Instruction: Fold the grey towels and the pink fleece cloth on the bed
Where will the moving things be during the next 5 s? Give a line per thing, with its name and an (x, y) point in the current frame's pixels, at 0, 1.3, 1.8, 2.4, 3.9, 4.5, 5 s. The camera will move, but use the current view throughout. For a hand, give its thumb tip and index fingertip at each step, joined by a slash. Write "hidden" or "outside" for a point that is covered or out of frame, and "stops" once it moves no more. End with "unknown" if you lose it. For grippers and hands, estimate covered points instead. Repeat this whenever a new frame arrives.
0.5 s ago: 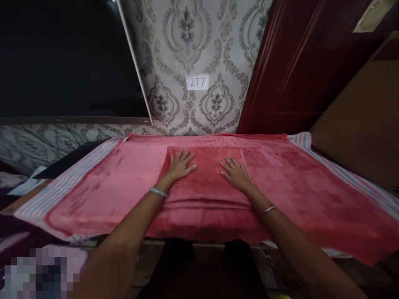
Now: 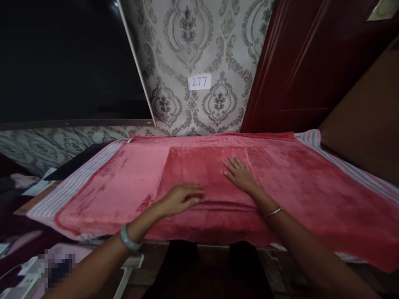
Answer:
left hand: (200, 200)/(207, 192) (206, 161)/(207, 153) (206, 162)/(208, 154) (187, 159)/(181, 151) (212, 208)/(212, 186) (183, 207)/(183, 187) (164, 198)/(156, 187)
right hand: (224, 172)/(222, 162) (208, 188)/(202, 176) (225, 156)/(228, 150) (226, 156)/(229, 150) (214, 203)/(211, 185) (241, 207)/(237, 189) (270, 194)/(263, 187)

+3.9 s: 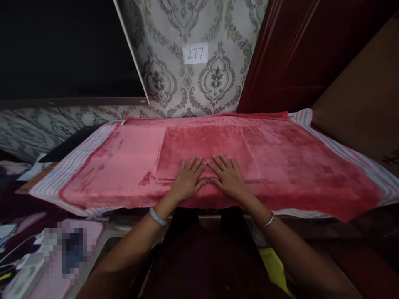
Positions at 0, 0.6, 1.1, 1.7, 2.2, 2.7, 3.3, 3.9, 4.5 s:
left hand: (206, 179)/(206, 161) (180, 180)/(179, 163) (162, 173)/(153, 165) (159, 174)/(155, 163) (161, 163)/(159, 166) (161, 168)/(156, 169) (181, 160)/(174, 148) (181, 163)/(173, 151) (179, 137)/(179, 129)
right hand: (208, 176)/(206, 160) (232, 178)/(229, 163) (258, 165)/(253, 160) (253, 165)/(251, 159) (246, 166)/(248, 156) (250, 165)/(247, 160) (222, 160)/(224, 148) (223, 163)/(224, 151) (172, 170)/(167, 158)

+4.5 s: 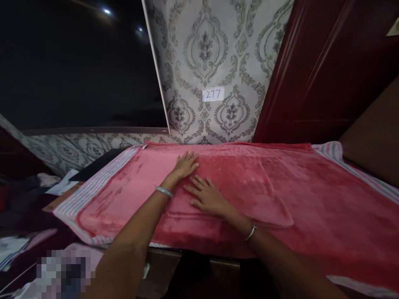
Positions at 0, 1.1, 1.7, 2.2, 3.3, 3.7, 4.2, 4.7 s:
left hand: (197, 166)/(197, 157) (221, 168)/(221, 158) (220, 171)/(221, 161) (260, 172)/(259, 161) (250, 168)/(251, 158) (227, 171)/(228, 161) (227, 172)/(228, 162) (205, 163)/(205, 154)
right hand: (189, 202)/(185, 187) (217, 201)/(211, 186) (220, 222)/(215, 200) (245, 207)/(239, 190) (249, 207)/(242, 193) (220, 207)/(214, 191) (222, 214)/(216, 196) (204, 202)/(198, 186)

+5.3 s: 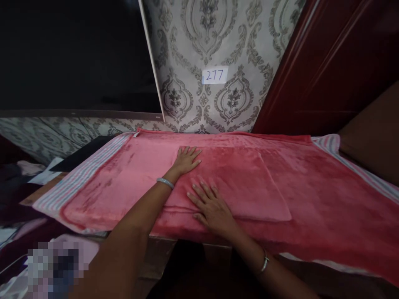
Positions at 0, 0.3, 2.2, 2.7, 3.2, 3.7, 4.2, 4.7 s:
folded pink fleece cloth: (223, 181) (223, 181) (250, 183) (222, 182) stops
left hand: (199, 161)/(200, 151) (196, 159)/(196, 147) (172, 111)/(169, 104) (202, 145)/(200, 137) (206, 158)/(202, 150) (201, 154)/(195, 148) (217, 157)/(216, 148) (218, 162)/(218, 154)
right hand: (194, 213)/(186, 194) (209, 224)/(200, 203) (329, 111)/(327, 108) (247, 146)/(244, 139) (233, 161)/(233, 154) (248, 160)/(249, 154) (226, 158)/(225, 149) (220, 168)/(218, 158)

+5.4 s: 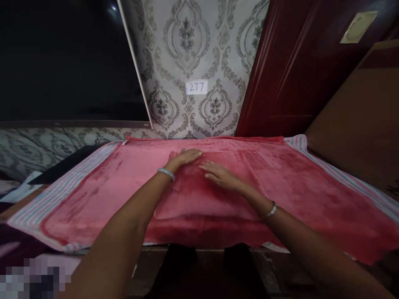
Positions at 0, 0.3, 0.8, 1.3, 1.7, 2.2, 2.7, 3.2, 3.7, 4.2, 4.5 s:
left hand: (200, 154)/(202, 154) (192, 161)/(196, 157) (194, 161)/(196, 156) (184, 162)/(188, 156) (184, 161)/(187, 155) (204, 153)/(206, 149) (234, 161)/(240, 155) (235, 160)/(240, 156) (215, 156)/(216, 149) (190, 160)/(188, 154) (188, 158)/(185, 152)
right hand: (203, 175)/(198, 168) (191, 178)/(188, 167) (194, 225)/(181, 206) (173, 194)/(167, 183) (174, 232)/(163, 216) (226, 185)/(218, 172) (223, 188)/(217, 175) (232, 226)/(222, 198) (227, 184)/(223, 166) (227, 165)/(228, 157) (234, 162)/(233, 156)

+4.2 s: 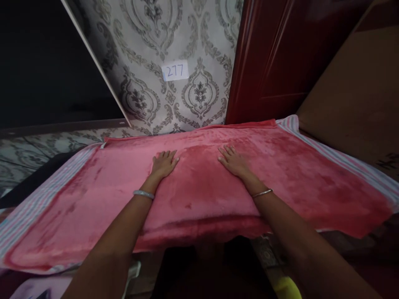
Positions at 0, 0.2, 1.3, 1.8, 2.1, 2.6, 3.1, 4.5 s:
folded pink fleece cloth: (199, 183) (199, 183) (197, 188) (199, 182) (201, 187) (200, 187) (201, 191) (200, 186)
left hand: (178, 159)/(176, 152) (175, 157)/(171, 150) (162, 154)/(163, 160) (160, 153)/(158, 156) (162, 161)/(158, 158) (160, 169)/(154, 161) (156, 176)/(153, 168) (156, 177)/(149, 166)
right hand: (219, 159)/(219, 150) (225, 155)/(224, 148) (228, 152)/(229, 148) (231, 148)/(231, 147) (238, 159)/(236, 165) (239, 165)/(237, 166) (244, 173)/(240, 170) (244, 172)/(241, 161)

